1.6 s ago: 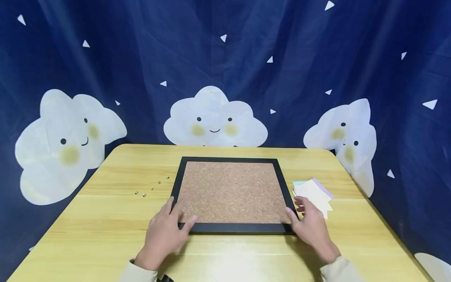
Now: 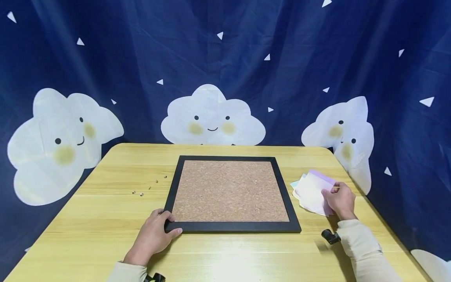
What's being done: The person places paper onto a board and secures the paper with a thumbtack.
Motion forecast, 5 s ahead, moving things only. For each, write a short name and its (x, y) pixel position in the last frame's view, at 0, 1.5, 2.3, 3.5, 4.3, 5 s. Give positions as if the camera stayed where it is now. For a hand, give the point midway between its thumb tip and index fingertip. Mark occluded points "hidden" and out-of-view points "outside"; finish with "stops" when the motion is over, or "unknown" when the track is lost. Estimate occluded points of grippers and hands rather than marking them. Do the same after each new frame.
white note paper with purple top strip: (316, 190) (299, 187) (289, 189) (277, 195) (273, 199) (270, 202)
right hand: (329, 190) (311, 185) (301, 186) (288, 192) (284, 195) (281, 198)

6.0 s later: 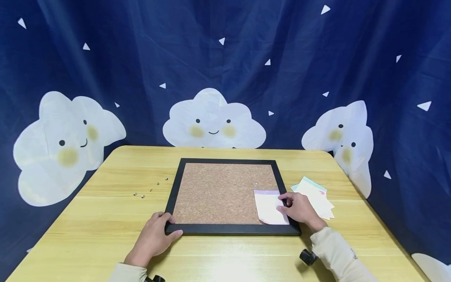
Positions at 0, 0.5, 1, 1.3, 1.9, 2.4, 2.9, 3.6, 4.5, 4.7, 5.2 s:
small metal thumbtack: (142, 196) (142, 196) (142, 196) (142, 196) (143, 195) hidden hidden hidden hidden hidden (234, 184)
left hand: (176, 230) (156, 208) (131, 195) (130, 197) (140, 198) (140, 197) (154, 184) (186, 177) (217, 184) (221, 185) (232, 188)

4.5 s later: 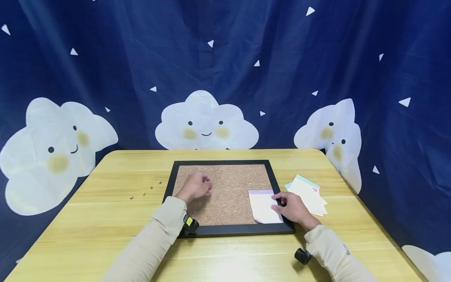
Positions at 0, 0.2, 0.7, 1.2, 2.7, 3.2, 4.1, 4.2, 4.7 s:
small metal thumbtack: hidden hidden (227, 185) (236, 185) (259, 191) (263, 192) stops
left hand: (210, 185) (215, 186) (226, 188) (235, 190) (258, 194) (263, 194) (264, 195) (264, 195) (260, 197)

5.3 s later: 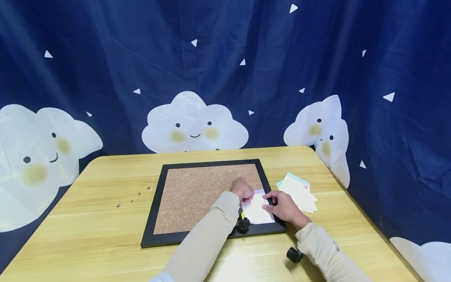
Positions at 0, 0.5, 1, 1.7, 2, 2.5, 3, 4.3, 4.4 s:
left hand: (248, 199) (245, 201) (236, 202) (215, 193) (202, 195) (186, 201) (174, 207) (159, 226) (158, 227)
right hand: (263, 203) (263, 203) (263, 204) (263, 204) (263, 204) (264, 202) (272, 196) (302, 193) (304, 194)

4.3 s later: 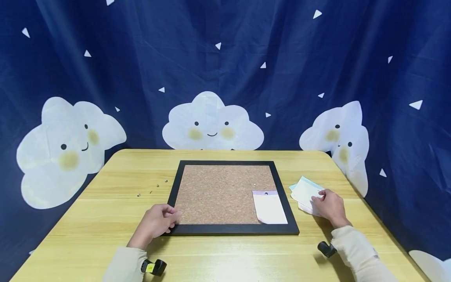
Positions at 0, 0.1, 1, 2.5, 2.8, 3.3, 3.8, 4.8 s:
white note paper with green top strip: (308, 193) (308, 194) (310, 195) (305, 189) (303, 187) (299, 186) (293, 188) (283, 191)
left hand: (176, 216) (175, 217) (175, 224) stops
right hand: (317, 197) (318, 198) (319, 203) (320, 189) (316, 188) (311, 188) (305, 189) (294, 191)

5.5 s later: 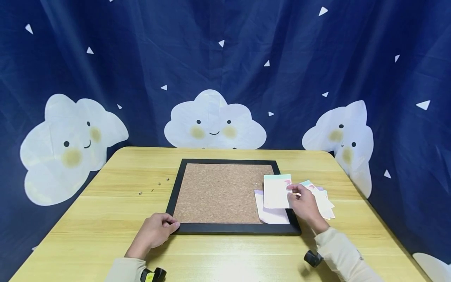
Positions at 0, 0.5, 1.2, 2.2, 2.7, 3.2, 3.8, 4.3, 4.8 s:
white note paper with green top strip: (278, 191) (271, 193) (263, 197) (254, 197) (249, 198) (247, 200) (243, 203) (241, 205) (240, 206)
right hand: (288, 192) (281, 195) (272, 198) (262, 199) (258, 201) (255, 202) (250, 206) (248, 208) (247, 210)

